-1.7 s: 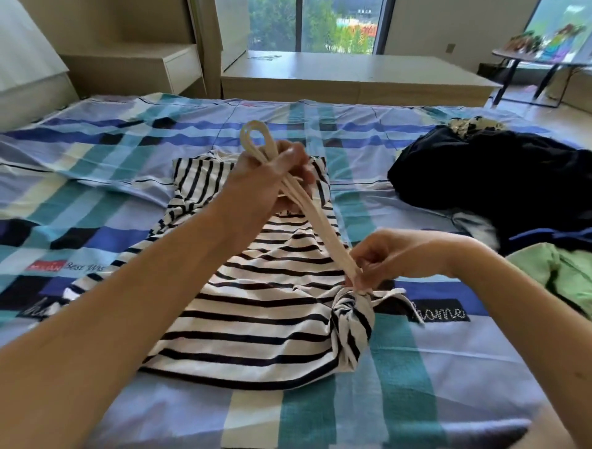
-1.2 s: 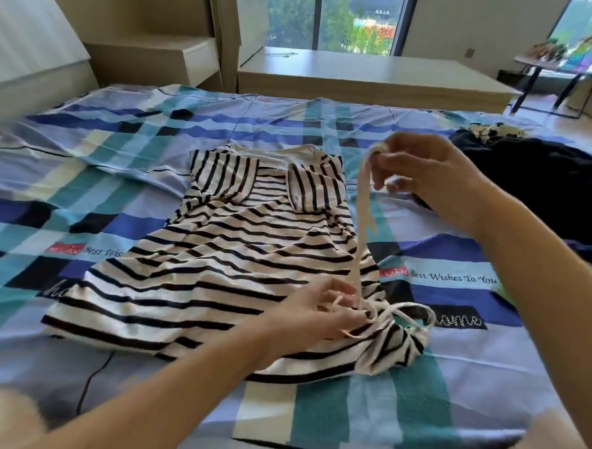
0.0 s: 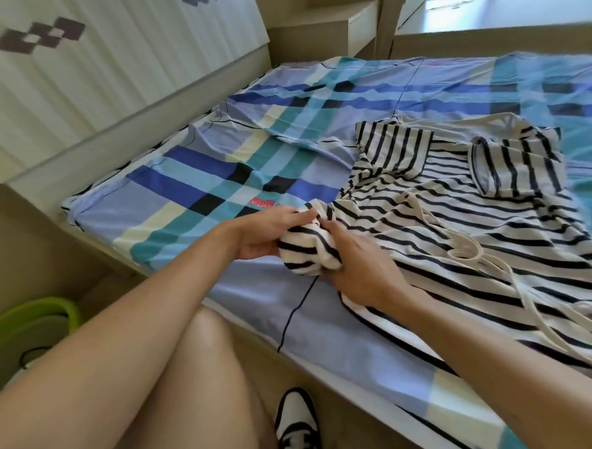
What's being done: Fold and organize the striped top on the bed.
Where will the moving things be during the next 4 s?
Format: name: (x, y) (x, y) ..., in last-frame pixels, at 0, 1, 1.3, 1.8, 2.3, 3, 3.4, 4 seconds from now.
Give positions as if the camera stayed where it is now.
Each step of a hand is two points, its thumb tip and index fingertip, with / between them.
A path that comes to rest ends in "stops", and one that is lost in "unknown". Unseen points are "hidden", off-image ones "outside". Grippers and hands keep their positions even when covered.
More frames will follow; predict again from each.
black and white striped top: (453, 236) (460, 235) (461, 228) (459, 235) (458, 236) (454, 238) (459, 225) (444, 243)
left hand: (318, 215)/(324, 233) (295, 196)/(306, 198) (300, 211)/(310, 214) (299, 224)/(318, 200) (281, 226)/(281, 210) (210, 124)/(228, 140) (292, 129)/(305, 140) (261, 110)/(285, 117)
right hand: (319, 270)/(320, 227) (348, 280)/(350, 243) (390, 221)/(381, 224) (303, 276)/(334, 213) (374, 226)/(358, 227) (306, 268)/(336, 263) (313, 183)/(311, 190) (355, 131)/(360, 156)

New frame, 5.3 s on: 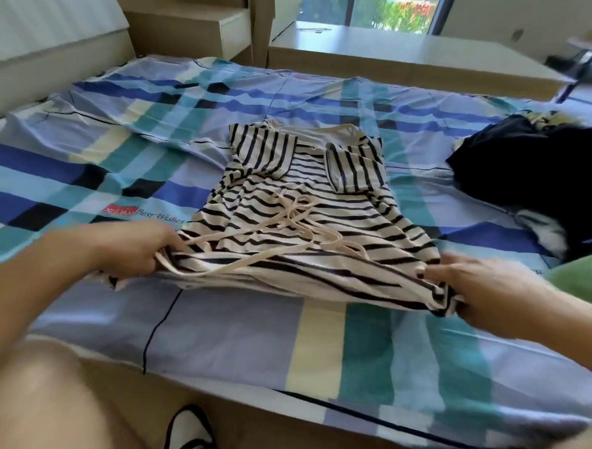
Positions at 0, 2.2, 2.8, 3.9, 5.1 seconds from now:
black and white striped top: (298, 222) (304, 214) (299, 250) (306, 256) (308, 243)
left hand: (157, 265)/(188, 273) (243, 107)/(245, 98) (193, 262)/(188, 255) (233, 165)/(237, 161) (193, 181)/(222, 164)
right hand: (449, 302)/(412, 281) (403, 134)/(401, 129) (435, 307)/(431, 294) (404, 189)/(405, 183) (422, 188)/(403, 175)

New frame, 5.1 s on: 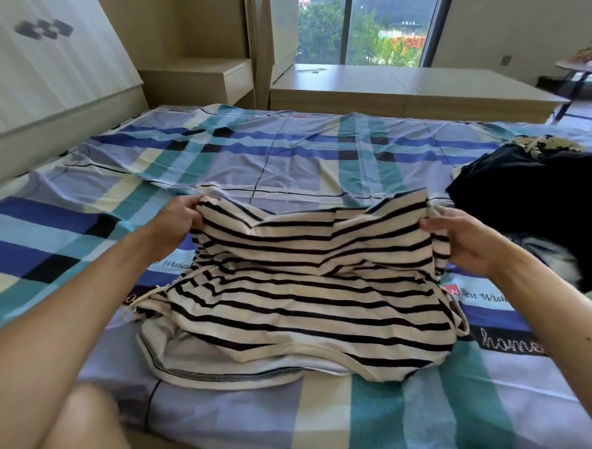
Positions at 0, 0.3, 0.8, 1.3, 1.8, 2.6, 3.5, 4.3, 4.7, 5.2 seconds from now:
black and white striped top: (310, 287) (307, 289) (310, 322) (308, 328) (326, 306) (295, 314) (244, 308) (236, 306) (239, 306) (100, 241)
left hand: (197, 229)/(225, 211) (184, 212)/(195, 204) (156, 298)/(170, 312) (229, 290)/(213, 284) (304, 267)/(293, 227) (351, 257)/(346, 251) (228, 252)/(249, 240) (197, 267)/(160, 257) (199, 289)/(203, 286) (68, 209)/(75, 212)
right hand: (420, 227)/(401, 214) (435, 218)/(435, 210) (467, 300)/(457, 302) (421, 314)/(425, 304) (452, 307)/(428, 272) (360, 226)/(337, 220) (299, 287)/(295, 279) (272, 337)/(281, 276) (280, 303)/(274, 274) (154, 243)/(158, 211)

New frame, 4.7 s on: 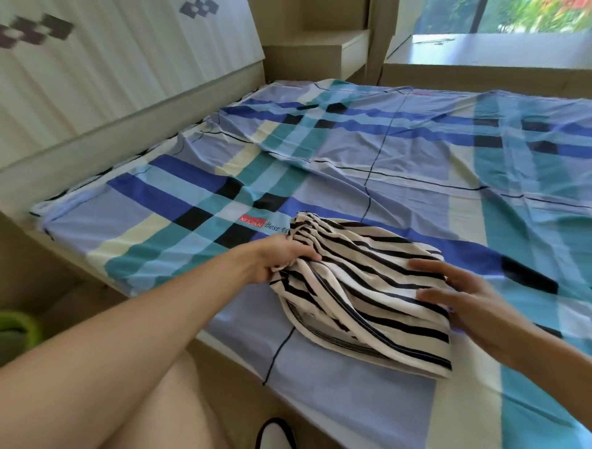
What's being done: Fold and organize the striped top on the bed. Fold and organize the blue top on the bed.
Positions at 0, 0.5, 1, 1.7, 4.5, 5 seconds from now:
black and white striped top: (365, 292) (255, 205) (205, 226) (229, 219) stops
left hand: (317, 264)/(317, 261) (215, 168)/(220, 171) (185, 186)/(187, 166) (263, 203)/(258, 168) unknown
right hand: (412, 300)/(404, 266) (286, 210)/(291, 179) (217, 216)/(238, 183) (260, 223)/(287, 184) outside outside

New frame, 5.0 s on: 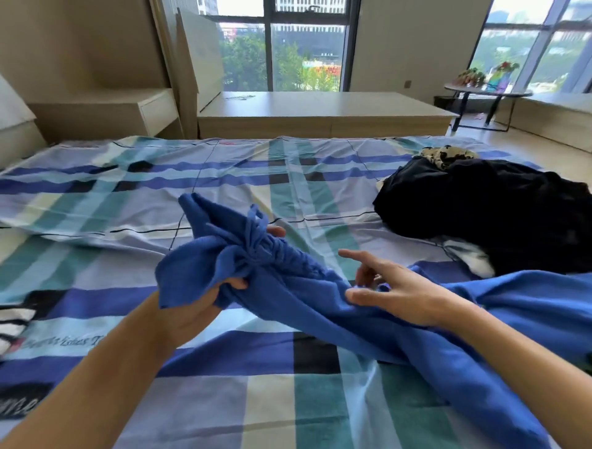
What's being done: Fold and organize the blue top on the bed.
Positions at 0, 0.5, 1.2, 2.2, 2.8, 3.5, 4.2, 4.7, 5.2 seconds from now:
blue long-sleeved top: hidden (327, 273) (341, 326) (302, 356) (302, 364) (330, 360) (310, 383) (295, 332) (270, 176)
right hand: (345, 296)/(334, 252) (356, 222)/(375, 224) (316, 271)/(325, 271) outside/(276, 445) (364, 372)/(339, 313) (326, 267)/(314, 272) (300, 323)/(280, 283) (324, 276)/(323, 261) (343, 170)/(339, 149)

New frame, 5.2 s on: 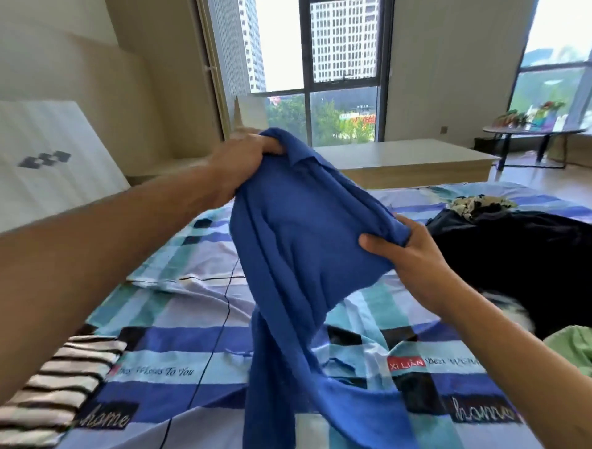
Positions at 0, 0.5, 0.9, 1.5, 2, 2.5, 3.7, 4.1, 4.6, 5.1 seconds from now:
blue long-sleeved top: (305, 245) (303, 238) (303, 278) (298, 264) (302, 264) (291, 247) (301, 381) (305, 390) (314, 409) (311, 409)
left hand: (286, 150)/(292, 151) (230, 72)/(221, 101) (186, 126)/(197, 154) (207, 159)/(180, 155) (193, 113)/(207, 148) (173, 85)/(169, 110) (233, 265)/(213, 282) (252, 267)/(240, 276) (394, 342)/(386, 330) (406, 366)/(385, 323)
right hand: (358, 241)/(356, 224) (374, 195)/(388, 197) (397, 187)/(405, 206) (444, 117)/(433, 141) (440, 101)/(452, 150) (450, 126)/(461, 123) (368, 277)/(385, 292) (368, 276)/(377, 283) (470, 378)/(487, 383) (520, 372)/(545, 379)

